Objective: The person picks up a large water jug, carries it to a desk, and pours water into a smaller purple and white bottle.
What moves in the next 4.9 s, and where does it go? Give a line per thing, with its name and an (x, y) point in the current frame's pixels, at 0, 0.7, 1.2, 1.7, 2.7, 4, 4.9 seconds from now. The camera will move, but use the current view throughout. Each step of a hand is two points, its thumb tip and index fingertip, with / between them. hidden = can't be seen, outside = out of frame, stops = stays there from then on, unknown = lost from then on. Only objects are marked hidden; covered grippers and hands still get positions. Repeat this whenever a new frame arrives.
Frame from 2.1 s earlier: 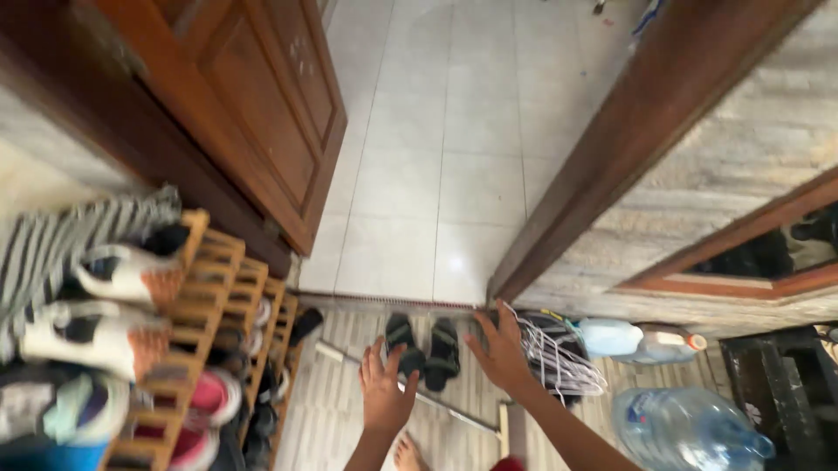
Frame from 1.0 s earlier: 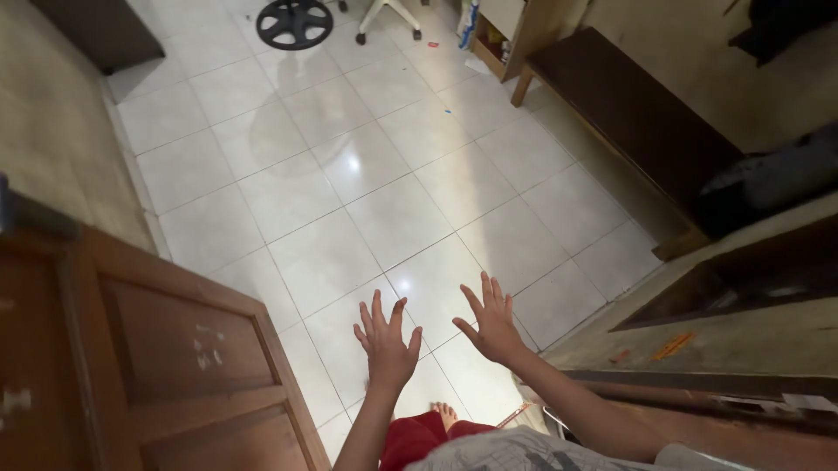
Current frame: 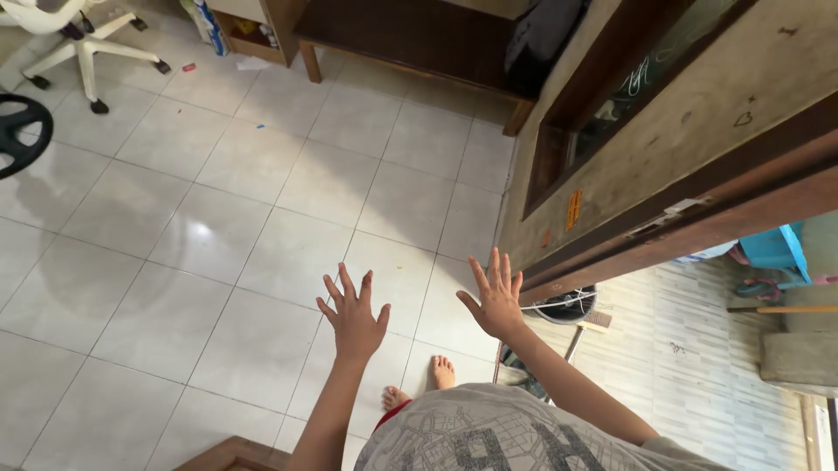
left hand: (387, 306)/(368, 274) (329, 347)/(293, 321) (253, 346)/(205, 333) (176, 314)/(123, 312) outside outside outside
right hand: (458, 295)/(471, 259) (378, 299)/(380, 258) (298, 282)/(287, 245) (206, 249)/(184, 219) outside outside outside

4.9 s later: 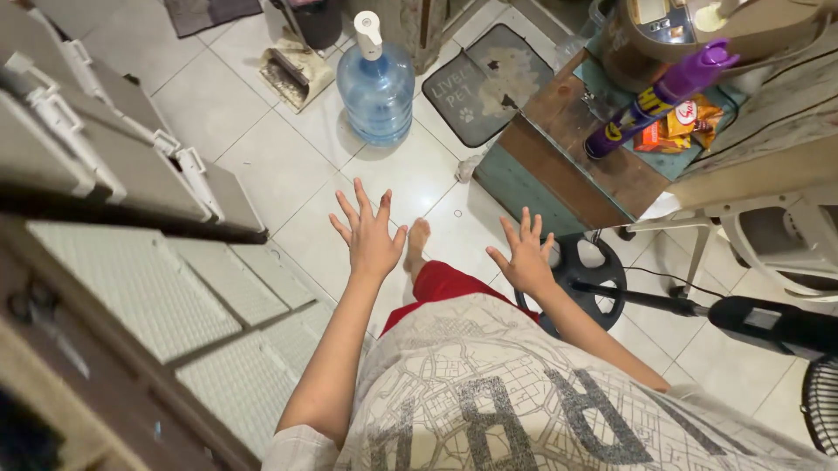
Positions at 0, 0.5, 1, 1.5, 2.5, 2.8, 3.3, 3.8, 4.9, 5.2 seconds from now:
crumpled whitish rag: (467, 169) (467, 169) (467, 169) (488, 174) (493, 163) stops
left hand: (405, 230)/(390, 195) (387, 129)/(379, 96) (418, 122)/(422, 115) (469, 159)/(462, 157) (473, 160)/(470, 162) (446, 138)/(444, 140) (423, 9)/outside (391, 46)/outside outside outside
right hand: (488, 252)/(502, 219) (478, 168)/(493, 146) (446, 160)/(454, 162) (487, 172)/(476, 171) (478, 139)/(485, 148) (450, 120)/(451, 126) (490, 66)/(524, 53) (452, 69)/(485, 42) outside outside

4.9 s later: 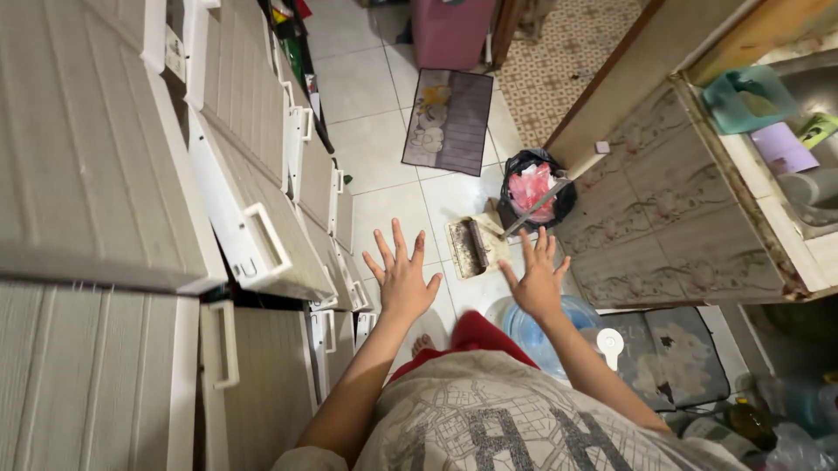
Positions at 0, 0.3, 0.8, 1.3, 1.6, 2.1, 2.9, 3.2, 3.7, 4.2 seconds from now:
cream long-handled dustpan: (477, 245) (477, 245) (476, 238) (475, 184) (513, 140) (533, 149) (560, 132) (569, 133) stops
left hand: (439, 277)/(421, 233) (433, 235)/(415, 195) (459, 173)/(448, 140) (467, 114)/(470, 82) (474, 110)/(482, 78) (486, 119)/(491, 88) (548, 121)/(563, 90) (596, 129)/(625, 93) (599, 170)/(639, 153) (571, 185)/(608, 174)
right hand: (500, 264)/(524, 231) (558, 194)/(604, 188) (548, 174)/(550, 177) (604, 39)/(603, 34) outside (701, 11)/(712, 1) (710, 38)/(738, 36) (624, 166)/(632, 169) (606, 248)/(615, 256) (575, 250)/(579, 258)

